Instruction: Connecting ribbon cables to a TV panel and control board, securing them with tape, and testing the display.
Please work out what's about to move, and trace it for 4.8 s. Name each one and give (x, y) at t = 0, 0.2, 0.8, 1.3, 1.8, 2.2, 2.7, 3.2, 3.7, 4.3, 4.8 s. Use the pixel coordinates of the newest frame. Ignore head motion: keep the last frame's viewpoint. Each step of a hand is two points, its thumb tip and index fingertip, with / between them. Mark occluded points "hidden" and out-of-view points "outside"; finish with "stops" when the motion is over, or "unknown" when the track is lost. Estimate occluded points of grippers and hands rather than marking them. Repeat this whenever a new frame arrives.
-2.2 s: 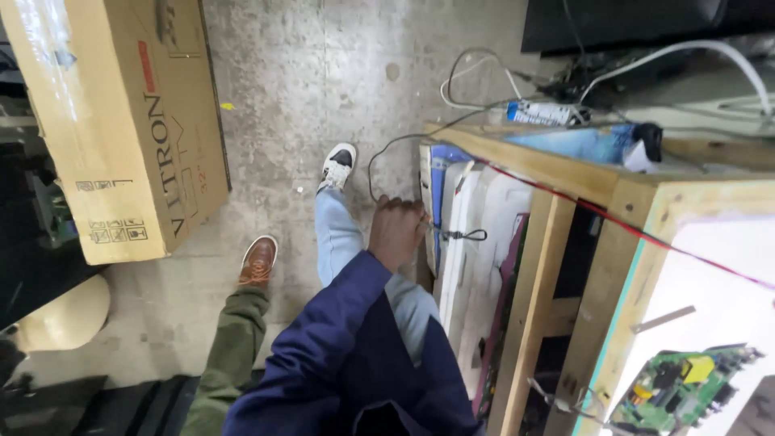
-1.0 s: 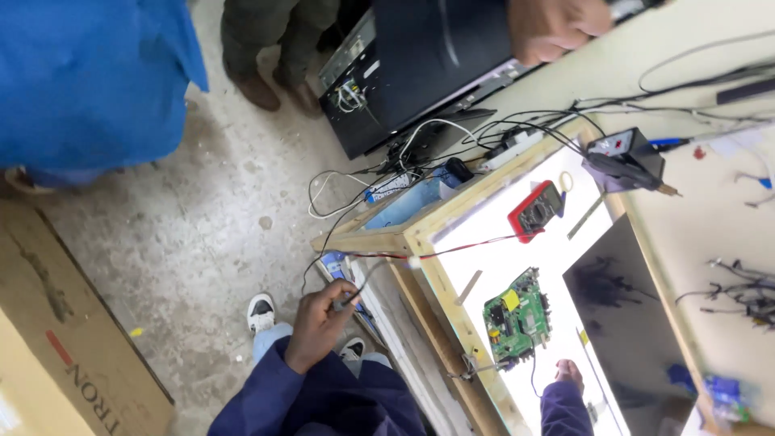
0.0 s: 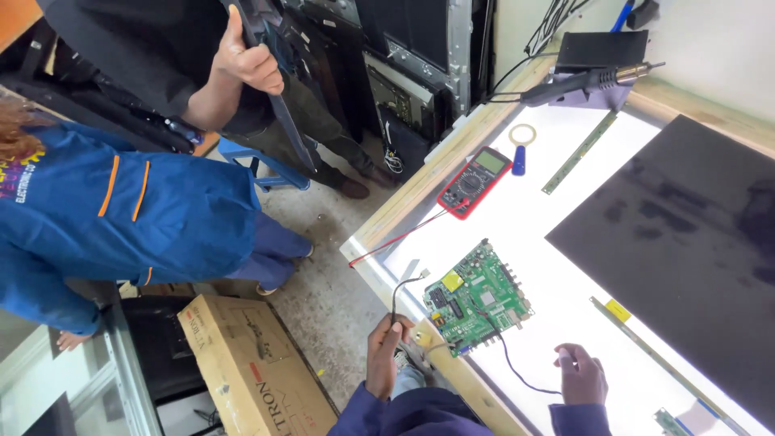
black power cable with white connector: (394, 305) (405, 316) (403, 334) (403, 318) (410, 320) (407, 318) (407, 318) (409, 316) (401, 321) stops
small green button board with grey wire: (403, 357) (403, 357) (403, 357) (403, 357) (403, 357) (403, 357) (403, 357) (403, 357) (403, 357) (419, 380) (479, 394)
left hand: (396, 321)/(411, 332) (404, 323)/(414, 343) (397, 339)/(411, 345) (408, 318)/(408, 314) (413, 320)/(416, 319) (413, 317)/(416, 318) (417, 318)/(418, 318) (417, 316)/(417, 315) (404, 328)/(399, 316) (426, 374)/(418, 368) (483, 412)/(481, 386)
right hand: (566, 354)/(555, 352) (562, 354)/(553, 352) (564, 354)/(559, 353) (528, 310)/(537, 297) (528, 301)/(521, 284) (528, 298)/(517, 280) (527, 297)/(516, 281) (526, 297)/(515, 281) (532, 304)/(529, 280) (542, 427)/(533, 411) (484, 396)/(474, 376)

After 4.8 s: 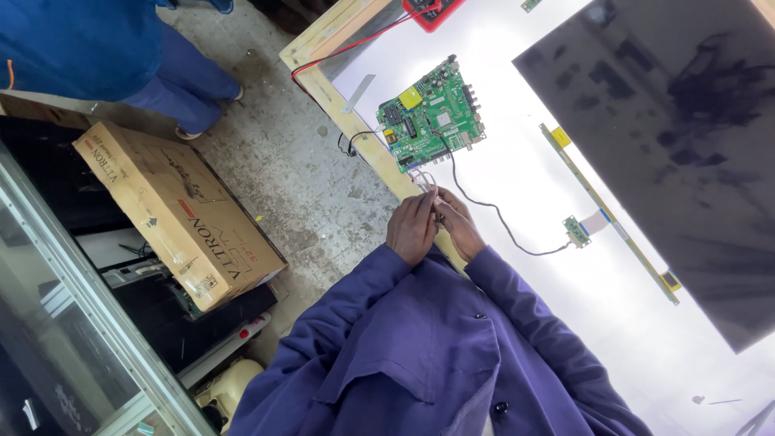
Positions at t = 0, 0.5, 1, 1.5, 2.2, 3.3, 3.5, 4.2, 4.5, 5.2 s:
small green button board with grey wire: (431, 201) (416, 191) (419, 200) (416, 195) (410, 192) (419, 195) stops
left hand: (435, 212)/(436, 190) (410, 201)/(407, 190) (414, 198)/(417, 197) (413, 196)/(415, 195) (409, 194)/(409, 194) (422, 197)/(421, 199) stops
right hand: (436, 201)/(428, 187) (444, 198)/(429, 198) (444, 201)/(430, 202) (444, 211)/(434, 204) (645, 209)/(699, 206) (613, 264)/(623, 250) (602, 274)/(590, 266) (597, 272)/(586, 263) stops

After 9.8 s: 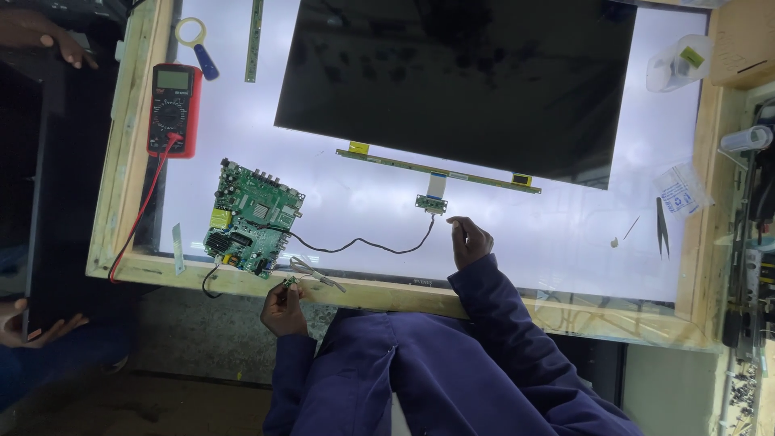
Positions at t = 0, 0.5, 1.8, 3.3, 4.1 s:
left hand: (292, 286)/(289, 284) (292, 287)/(290, 285) (292, 287)/(289, 285) (286, 309)/(264, 293) (377, 150)/(360, 125)
right hand: (458, 224)/(448, 224) (458, 225)/(449, 224) (459, 225)/(450, 225) (460, 225)/(449, 224) (543, 184)/(574, 166)

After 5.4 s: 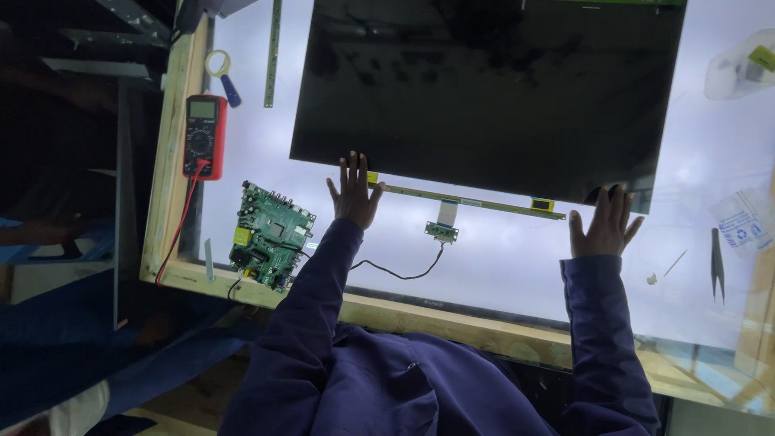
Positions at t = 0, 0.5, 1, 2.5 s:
left hand: (383, 184)/(363, 157) (388, 277)/(390, 263) (388, 287)/(384, 294) (384, 283)/(381, 291)
right hand: (572, 212)/(602, 188) (479, 253)/(469, 242) (472, 251)/(464, 244) (409, 213)/(417, 176)

